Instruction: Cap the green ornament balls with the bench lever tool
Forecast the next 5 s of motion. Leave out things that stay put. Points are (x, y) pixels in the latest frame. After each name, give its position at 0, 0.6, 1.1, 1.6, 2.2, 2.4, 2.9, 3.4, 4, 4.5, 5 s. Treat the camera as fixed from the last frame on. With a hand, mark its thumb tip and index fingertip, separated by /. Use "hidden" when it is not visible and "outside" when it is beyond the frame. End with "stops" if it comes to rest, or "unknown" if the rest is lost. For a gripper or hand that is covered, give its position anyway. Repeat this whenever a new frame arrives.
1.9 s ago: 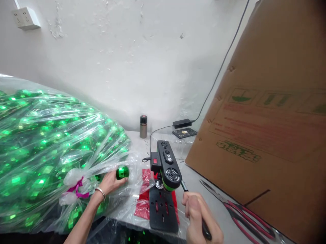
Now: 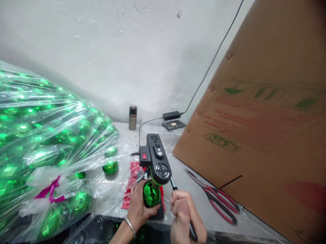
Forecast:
green faceted ornament ball: (111, 166) (111, 166) (111, 166) (111, 166) (111, 166) (111, 166) (111, 166) (119, 169) (131, 190) (133, 188) (135, 193)
metal press lever with black grip: (183, 210) (182, 212) (183, 212) (182, 212) (178, 210) (183, 209) (183, 206) (184, 206) (186, 206) (186, 205) (187, 201)
left hand: (154, 202)/(148, 182) (153, 202)/(148, 182) (154, 202)/(148, 181) (153, 200)/(147, 182) (153, 199)/(147, 181) (154, 198)/(147, 179) (129, 209)/(126, 191) (121, 162)/(120, 162) (132, 194)/(128, 178) (133, 189)/(125, 177) (132, 190)/(127, 179)
right hand: (181, 200)/(170, 216) (181, 201)/(171, 217) (180, 201)/(171, 217) (180, 201)/(171, 217) (178, 206)/(166, 219) (182, 197)/(170, 210) (179, 195)/(171, 210) (181, 194)/(171, 207) (181, 193)/(173, 210) (181, 196)/(173, 212) (181, 185)/(178, 208)

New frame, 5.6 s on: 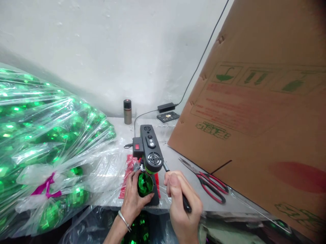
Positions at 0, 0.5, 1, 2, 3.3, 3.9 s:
green faceted ornament ball: (145, 184) (144, 184) (138, 180) (146, 183) stops
metal press lever with black grip: (177, 188) (177, 187) (177, 186) (175, 195) (175, 198) (174, 195)
left hand: (148, 192)/(140, 171) (149, 191)/(139, 172) (140, 183)/(133, 170) (152, 191)/(143, 172) stops
right hand: (171, 175)/(167, 193) (171, 176)/(167, 194) (172, 177)/(166, 195) (171, 185)/(164, 201) (170, 189)/(164, 204) (172, 189)/(165, 204)

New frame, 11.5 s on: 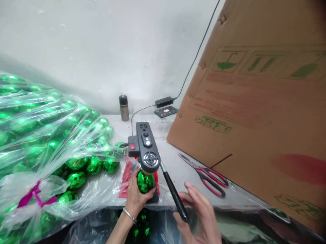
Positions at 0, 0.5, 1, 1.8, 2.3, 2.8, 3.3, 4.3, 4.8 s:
green faceted ornament ball: (111, 164) (111, 164) (111, 164) (111, 164) (111, 164) (111, 164) (111, 164) (114, 168) (135, 179)
metal press lever with black grip: (174, 192) (178, 198) (178, 199) (178, 200) (177, 197) (170, 205) (176, 188) (175, 191) (178, 189)
left hand: (151, 187)/(140, 169) (152, 187)/(141, 170) (152, 188)/(142, 171) (152, 187)/(142, 171) (152, 185)/(141, 170) (151, 185)/(141, 170) (151, 186)/(140, 170) (118, 167)/(112, 159) (136, 180)/(129, 169)
right hand: (175, 211)/(181, 191) (170, 191)/(162, 204) (171, 193)/(162, 206) (170, 193)/(162, 206) (171, 193)/(162, 206) (168, 197)/(159, 209) (171, 182)/(164, 200) (170, 185)/(166, 206) (170, 178)/(164, 196)

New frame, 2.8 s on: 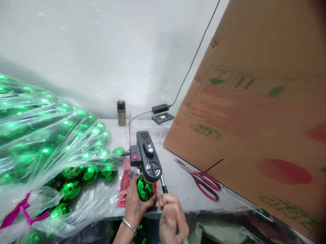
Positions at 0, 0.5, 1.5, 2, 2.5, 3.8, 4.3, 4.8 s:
green faceted ornament ball: (109, 171) (109, 171) (113, 175) (133, 186) (145, 188) stops
metal press lever with black grip: (171, 211) (177, 194) (176, 197) (179, 194) (178, 196) (175, 202) (175, 201) (173, 199)
left hand: (149, 190)/(139, 176) (149, 192)/(138, 176) (116, 174)/(109, 165) (135, 187)/(127, 175) (148, 192)/(139, 175) stops
right hand: (170, 203)/(161, 216) (174, 188)/(168, 206) (173, 191)/(170, 212) (173, 184)/(169, 203) (173, 188)/(168, 205) (172, 199)/(165, 212) (171, 200)/(165, 213) (170, 201)/(162, 212)

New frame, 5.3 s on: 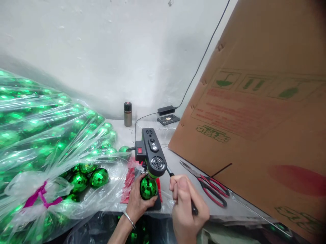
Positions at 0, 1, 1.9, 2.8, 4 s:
green faceted ornament ball: (99, 178) (111, 175) (146, 187) (136, 180) (149, 187)
metal press lever with black grip: (182, 191) (179, 198) (182, 195) (182, 194) (179, 200)
left hand: (153, 197)/(144, 177) (111, 175)/(108, 168) (147, 196)/(141, 177) (132, 178)/(132, 171) (153, 196)/(144, 177)
right hand: (179, 184)/(173, 204) (174, 189)/(171, 209) (175, 186)/(172, 205) (177, 182)/(171, 202) (176, 197)/(168, 212)

